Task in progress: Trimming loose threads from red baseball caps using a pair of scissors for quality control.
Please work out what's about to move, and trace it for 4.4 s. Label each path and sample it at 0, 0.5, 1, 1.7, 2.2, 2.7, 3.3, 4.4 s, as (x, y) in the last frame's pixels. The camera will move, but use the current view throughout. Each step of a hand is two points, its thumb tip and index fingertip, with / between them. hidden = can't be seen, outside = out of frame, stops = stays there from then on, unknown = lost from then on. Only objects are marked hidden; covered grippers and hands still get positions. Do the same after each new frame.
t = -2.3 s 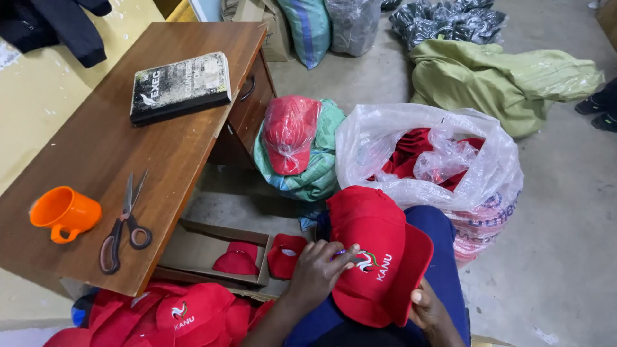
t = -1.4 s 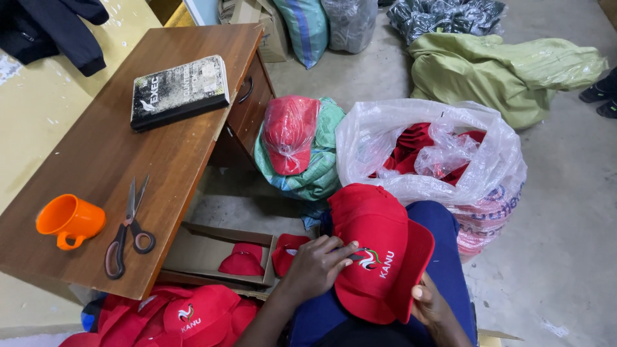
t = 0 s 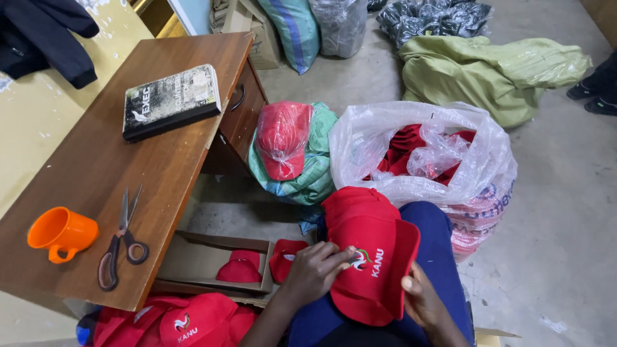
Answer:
small purple thread snips: (351, 258) (356, 268) (359, 272) (360, 268) (360, 264) (363, 266) (371, 267) (359, 260)
left hand: (346, 264)/(353, 249) (353, 272)/(361, 257) (355, 277)/(363, 263) (356, 271)/(368, 259) (352, 268)/(366, 260) (352, 269)/(369, 259) (369, 274)/(370, 252) (353, 267)/(370, 253)
right hand: (402, 279)/(384, 248) (402, 276)/(385, 248) (404, 278)/(382, 250) (404, 275)/(383, 250) (406, 275)/(383, 248) (406, 275)/(384, 249) (405, 277)/(392, 257) (401, 279)/(387, 256)

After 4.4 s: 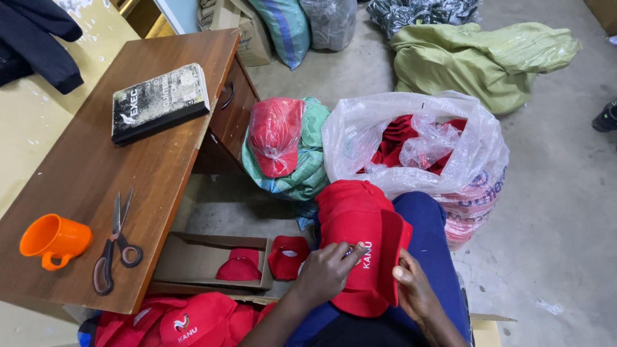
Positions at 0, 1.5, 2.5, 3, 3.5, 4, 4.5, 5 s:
left hand: (346, 258)/(362, 244) (356, 267)/(360, 252) stops

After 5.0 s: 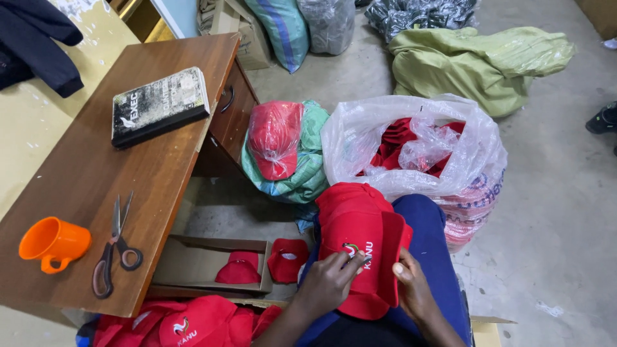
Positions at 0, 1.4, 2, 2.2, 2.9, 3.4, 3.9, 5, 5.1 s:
small purple thread snips: (361, 262) (361, 270) (360, 270) (361, 270) (363, 267) (354, 263) (357, 312) (265, 240) (237, 260)
red KANU baseball cap: (366, 250) (367, 250) (367, 249) (367, 249) (369, 248) (367, 249) (365, 251) (339, 246) (302, 256)
left hand: (355, 268)/(365, 254) (357, 277)/(362, 261) (355, 276)/(363, 262) (357, 276)/(361, 261) (360, 274)/(367, 260) (354, 270)/(364, 256) (377, 329)/(386, 306) (280, 237)/(281, 218) (243, 249)/(243, 227)
right hand: (394, 266)/(381, 248) (396, 262)/(379, 248) (396, 262)/(377, 246) (394, 262)/(377, 245) (400, 256)/(377, 241) (399, 257)/(377, 244) (406, 258)/(385, 246) (399, 267)/(387, 245) (385, 265)/(379, 247)

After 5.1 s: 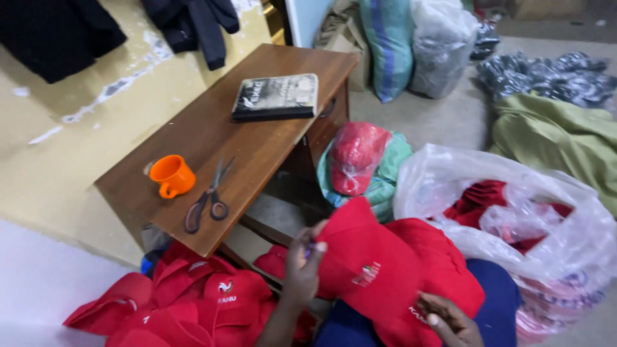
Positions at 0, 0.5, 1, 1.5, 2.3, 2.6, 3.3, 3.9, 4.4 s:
small purple thread snips: (309, 248) (133, 304) hidden hidden hidden hidden (399, 277) (407, 282) (410, 293)
red KANU baseball cap: (369, 269) (42, 302) hidden hidden hidden hidden hidden hidden hidden
red KANU baseball cap: (434, 299) (427, 294) (426, 311) (430, 293) (439, 289) stops
left hand: (319, 239)/(323, 221) (135, 288)/(90, 308) (397, 260)/(403, 245) (413, 296)/(407, 303) (380, 267)/(386, 247) (416, 341)/outside (399, 284)/(405, 257) (398, 288)/(408, 271) (410, 302)/(407, 278)
right hand: (434, 319)/(432, 298) (460, 304)/(450, 296) (473, 313)/(488, 304) (473, 307)/(473, 309) (474, 331)/(456, 295) (481, 328)/(451, 301) (487, 323)/(458, 293) stops

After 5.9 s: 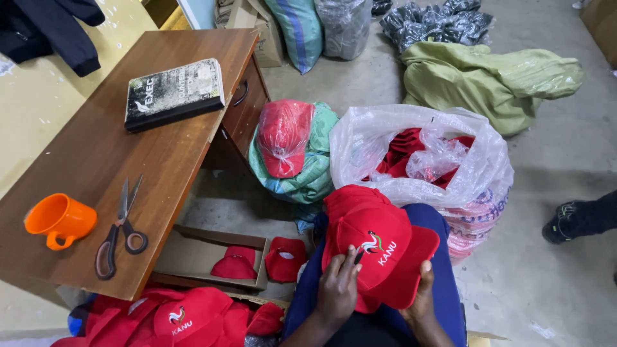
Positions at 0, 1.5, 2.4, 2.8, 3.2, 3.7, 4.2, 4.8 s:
small purple thread snips: (358, 257) (361, 260) (358, 259) (357, 259) (355, 257) (351, 257) (349, 261) (339, 255)
red KANU baseball cap: (385, 250) (385, 251) (383, 251) (382, 250) (383, 252) (382, 251) (377, 258) (377, 260)
left hand: (358, 267)/(352, 247) (365, 270)/(355, 248) (361, 269)/(352, 247) (361, 267)/(352, 247) (357, 267)/(350, 246) (351, 263)/(349, 243) (345, 266)/(348, 247) (338, 265)/(346, 246)
right hand: (426, 265)/(404, 243) (428, 269)/(403, 244) (421, 268)/(396, 244) (418, 268)/(396, 245) (423, 268)/(400, 245) (421, 269)/(399, 247) (413, 280)/(390, 250) (414, 281)/(394, 251)

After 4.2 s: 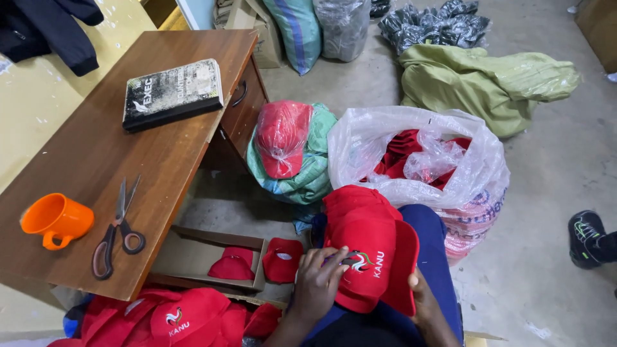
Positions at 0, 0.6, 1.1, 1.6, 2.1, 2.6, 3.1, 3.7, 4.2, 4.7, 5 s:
small purple thread snips: (347, 261) (337, 255) (341, 258) (345, 259) (347, 258) (354, 266) (359, 267) (361, 264) (362, 262) (362, 261) (360, 272)
left hand: (343, 266)/(347, 247) (336, 265)/(345, 246) (340, 264)/(346, 248) (340, 262)/(348, 248) (341, 260)/(350, 250) (352, 271)/(356, 252) (357, 274)/(358, 254) (360, 272)/(361, 252) (354, 267)/(361, 252) (355, 266)/(362, 252) (356, 279)/(361, 260)
right hand: (411, 280)/(388, 250) (412, 281)/(392, 252) (413, 283)/(384, 262) (402, 285)/(380, 249) (402, 286)/(380, 249) (396, 276)/(376, 249) (395, 278)/(378, 256) (394, 275)/(378, 254) (396, 272)/(379, 256) stops

